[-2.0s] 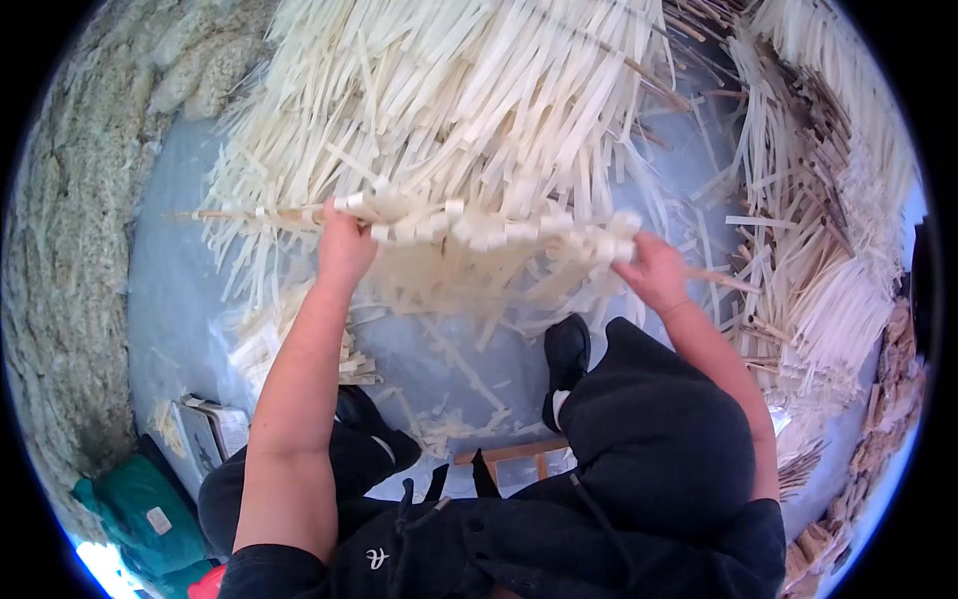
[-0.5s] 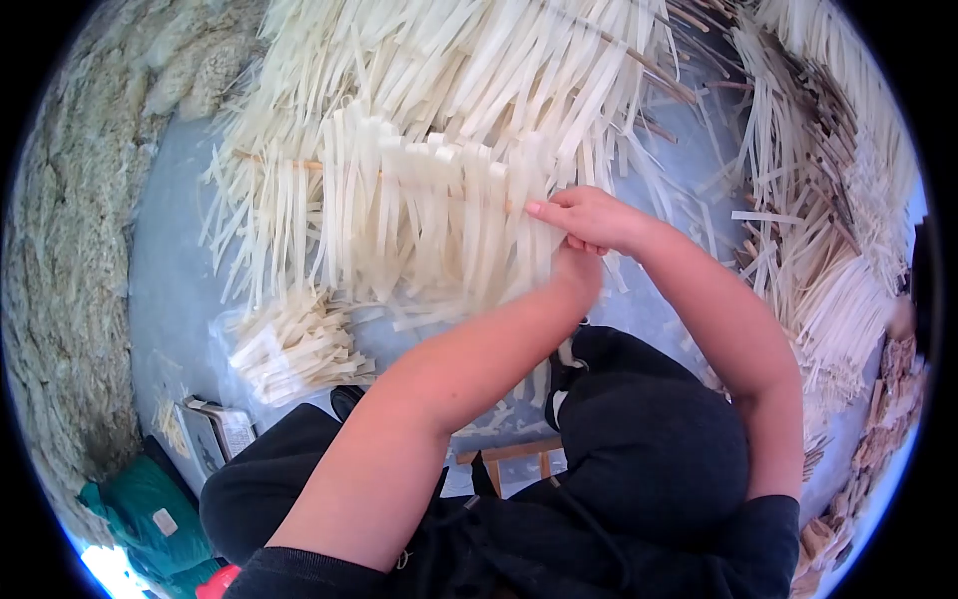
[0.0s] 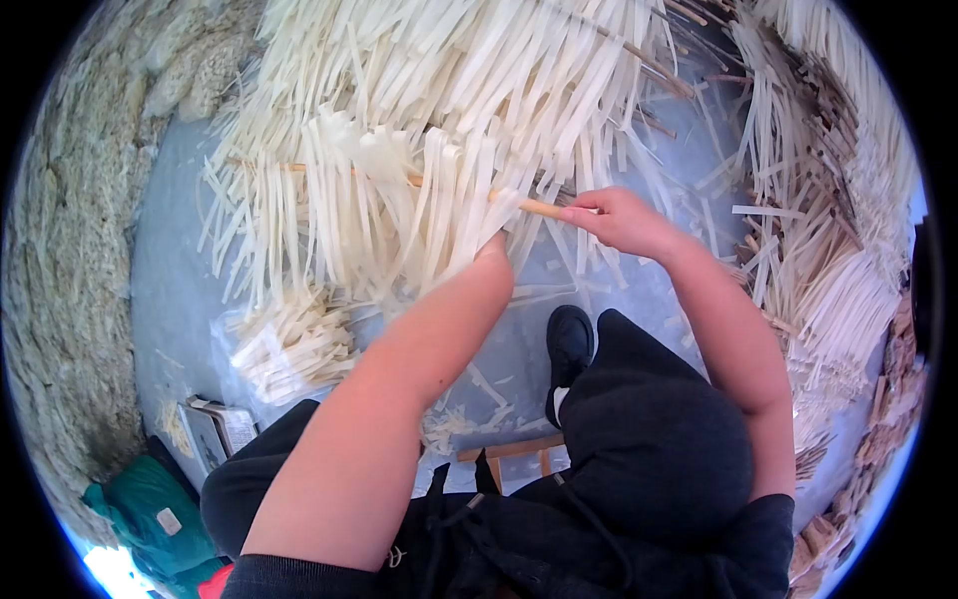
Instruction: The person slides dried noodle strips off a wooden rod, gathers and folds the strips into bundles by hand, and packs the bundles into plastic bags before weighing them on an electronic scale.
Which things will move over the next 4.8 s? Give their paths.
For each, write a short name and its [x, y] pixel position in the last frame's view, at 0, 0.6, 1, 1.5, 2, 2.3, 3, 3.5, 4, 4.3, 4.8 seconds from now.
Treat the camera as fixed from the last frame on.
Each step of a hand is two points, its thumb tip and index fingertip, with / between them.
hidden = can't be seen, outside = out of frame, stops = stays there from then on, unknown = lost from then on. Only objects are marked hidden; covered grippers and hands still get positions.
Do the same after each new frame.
long wooden rod: [449, 189] [478, 197] [481, 206] [531, 251] [618, 251] [677, 258] [709, 291] [879, 417] [781, 518] [734, 507] hidden
bundle of dried noodle strips: [419, 207] [449, 209] [424, 204] [434, 221] [432, 231] [433, 230] [408, 259] stops
left hand: [505, 265]/[505, 256] [552, 320]/[559, 313] [552, 229]/[559, 218] [545, 251]/[547, 245] [518, 235]/[522, 225] [501, 227]/[500, 215] [573, 288]/[578, 255] [822, 502]/[815, 477] [787, 565]/[796, 548] [773, 542]/[793, 480] [292, 265]/[303, 250]
right hand: [564, 217]/[573, 221] [615, 248]/[625, 248] [643, 275]/[659, 280] [585, 289]/[589, 273] [635, 263]/[636, 240] [689, 268]/[694, 253] [812, 345]/[816, 326] unknown

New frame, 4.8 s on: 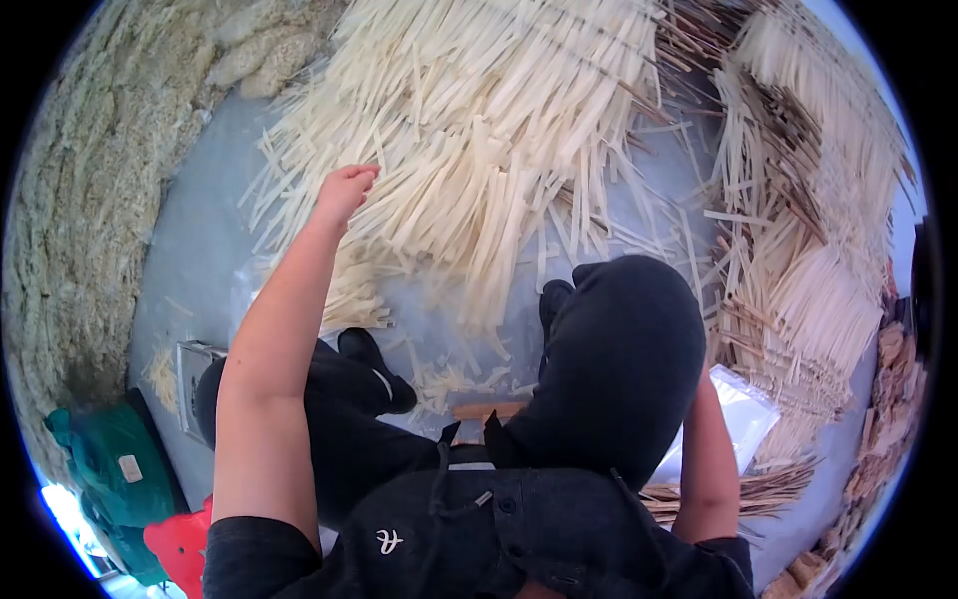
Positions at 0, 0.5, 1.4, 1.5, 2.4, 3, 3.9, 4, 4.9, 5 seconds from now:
bundle of dried noodle strips: [457, 210] [457, 210] [480, 198] [482, 201] [446, 174] [455, 264] [454, 269] [456, 270] [464, 268] [465, 268]
left hand: [371, 173]/[379, 168] [389, 186]/[390, 168] [485, 191]/[453, 166] [489, 192]/[459, 181] [434, 135]/[435, 142] [431, 247]/[425, 251] [418, 242]/[418, 243] [415, 241]/[416, 243] [427, 237]/[407, 238] [422, 238]/[401, 239]
right hand: [671, 329]/[669, 322] [531, 223]/[540, 230] [503, 201]/[503, 212] [507, 201]/[506, 213] [467, 150]/[470, 169] [448, 175]/[456, 149] [415, 162]/[419, 148] [427, 202]/[433, 199] [377, 145]/[379, 149] [400, 142]/[406, 148]

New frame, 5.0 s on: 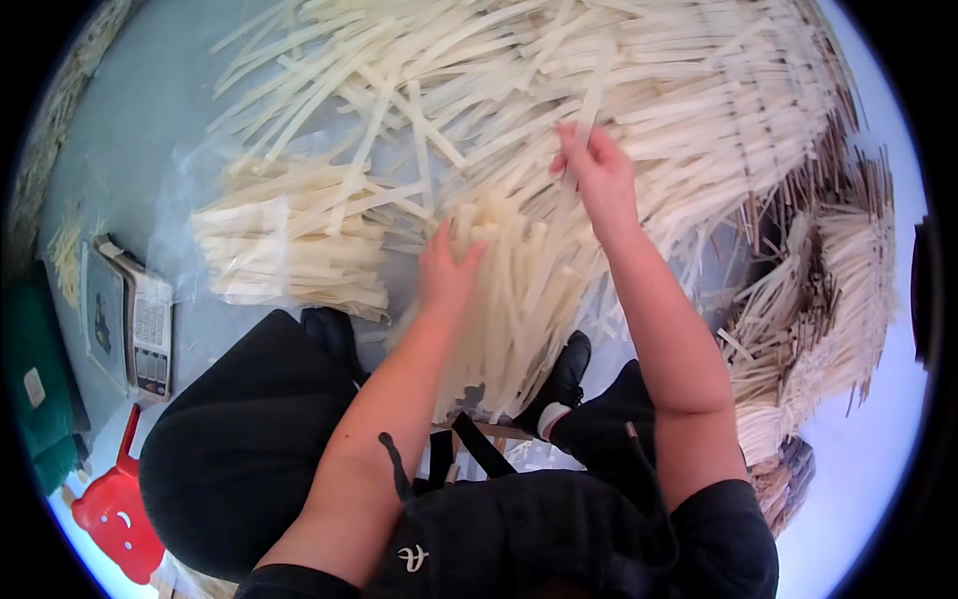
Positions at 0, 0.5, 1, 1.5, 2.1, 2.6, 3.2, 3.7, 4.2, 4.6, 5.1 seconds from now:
bundle of dried noodle strips: [506, 292] [507, 298] [497, 305] [497, 305] [497, 305] [497, 305] [497, 305] [497, 305] [497, 305] [497, 305] [487, 303]
handful of loose noodle strips: hidden hidden hidden [323, 60] [311, 66] [304, 46] [321, 101] [317, 72] [458, 140] [492, 270] hidden
left hand: [484, 247]/[444, 222] [524, 286]/[468, 260] [361, 99]/[352, 82] [331, 109]/[330, 43] [317, 86]/[319, 74] [307, 50]/[311, 40] [331, 116]/[349, 105] [320, 84]/[325, 71] [521, 104]/[503, 133] [517, 261]/[506, 274] [445, 312]/[438, 300]
right hand: [566, 133]/[556, 138] [545, 279]/[555, 270] [431, 215]/[434, 183] [422, 188]/[424, 178] [461, 72]/[452, 78] [387, 172]/[376, 149] [486, 64]/[487, 76] [519, 108]/[527, 105] [641, 225]/[639, 201] [550, 249]/[541, 248] [465, 258]/[465, 241]

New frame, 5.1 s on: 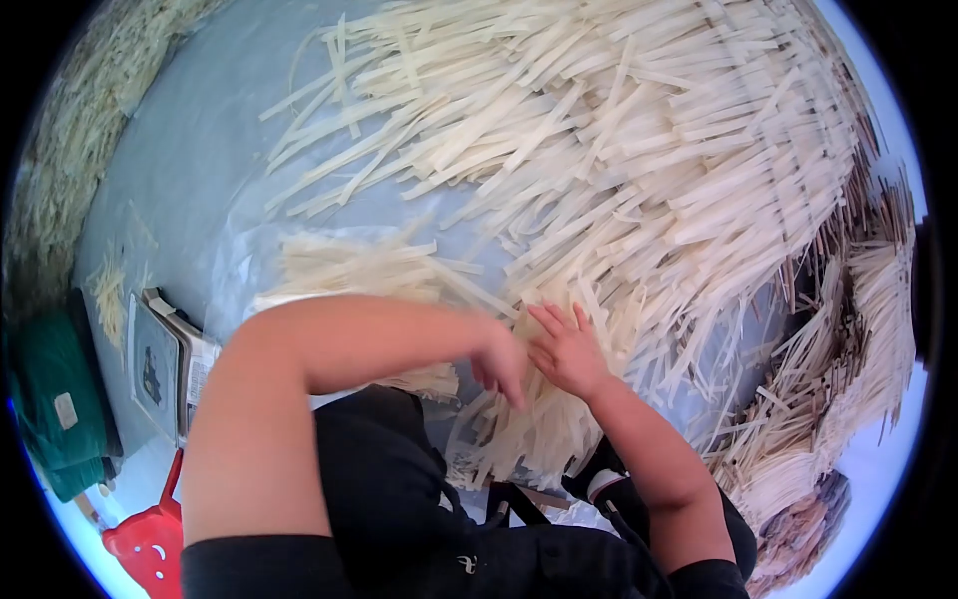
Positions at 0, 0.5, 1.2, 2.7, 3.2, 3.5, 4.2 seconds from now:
bundle of dried noodle strips: [546, 382] [549, 385] [549, 385] [549, 385] [549, 377] [567, 362] [560, 371]
left hand: [520, 408]/[510, 393] [391, 153]/[362, 103] [285, 169]/[279, 156] [641, 402]/[631, 393] [539, 373]/[501, 349] [544, 387]/[516, 360] [521, 360]/[487, 332]
right hand: [537, 356]/[535, 339] [534, 363]/[528, 335] [529, 301]/[519, 277] [674, 365]/[700, 313] [586, 359]/[591, 328] [464, 306]/[464, 290] [648, 264]/[641, 270]

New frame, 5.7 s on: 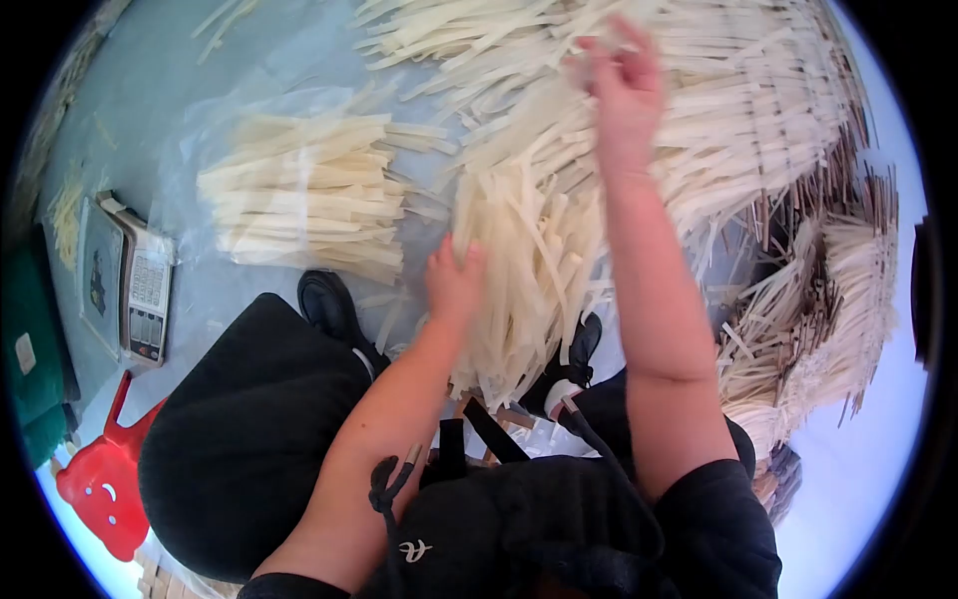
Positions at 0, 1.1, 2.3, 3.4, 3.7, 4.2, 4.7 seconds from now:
bundle of dried noodle strips: [516, 277] [517, 294] [515, 304] [481, 279] [471, 283] [470, 292] [538, 253]
left hand: [475, 248]/[445, 235] [486, 235]/[460, 229] [487, 267]/[436, 244] [467, 266]/[445, 251] [442, 268]/[432, 260] [444, 251]/[449, 258] [496, 217]/[468, 220]
right hand: [594, 46]/[614, 17] [494, 180]/[496, 182] [606, 257]/[604, 267] [492, 265]/[518, 260] [474, 278]/[507, 253] [472, 303]/[502, 249] [556, 244]/[589, 218]

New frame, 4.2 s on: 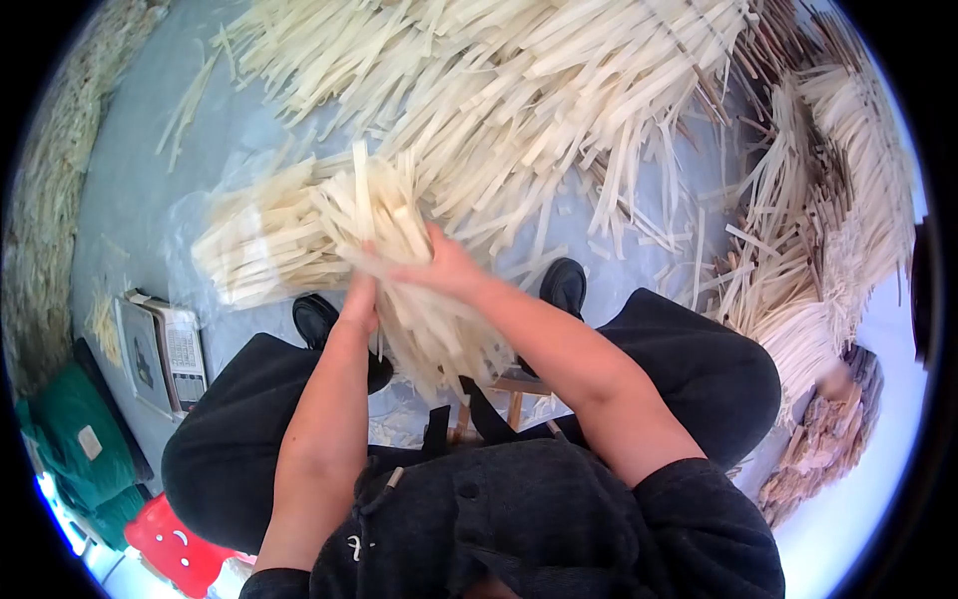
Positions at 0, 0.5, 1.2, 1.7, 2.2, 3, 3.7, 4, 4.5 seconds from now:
bundle of dried noodle strips: [404, 270] [465, 216] [459, 218] [458, 214] [450, 215] [429, 226] [410, 230] stops
left hand: [370, 243]/[390, 249] [414, 200]/[408, 213] [412, 204]/[404, 224] [398, 198]/[403, 206] [413, 203]/[403, 207] [405, 206]/[383, 212] [402, 215]/[378, 215] [387, 221]/[389, 214] [405, 244]/[383, 181]
right hand: [395, 275]/[424, 224] [476, 202]/[511, 167] [494, 261]/[476, 230] [528, 241]/[509, 233] [465, 154]/[472, 150] [421, 240]/[414, 213] [404, 183]/[412, 158] [390, 201]/[410, 191] [381, 281]/[435, 163]

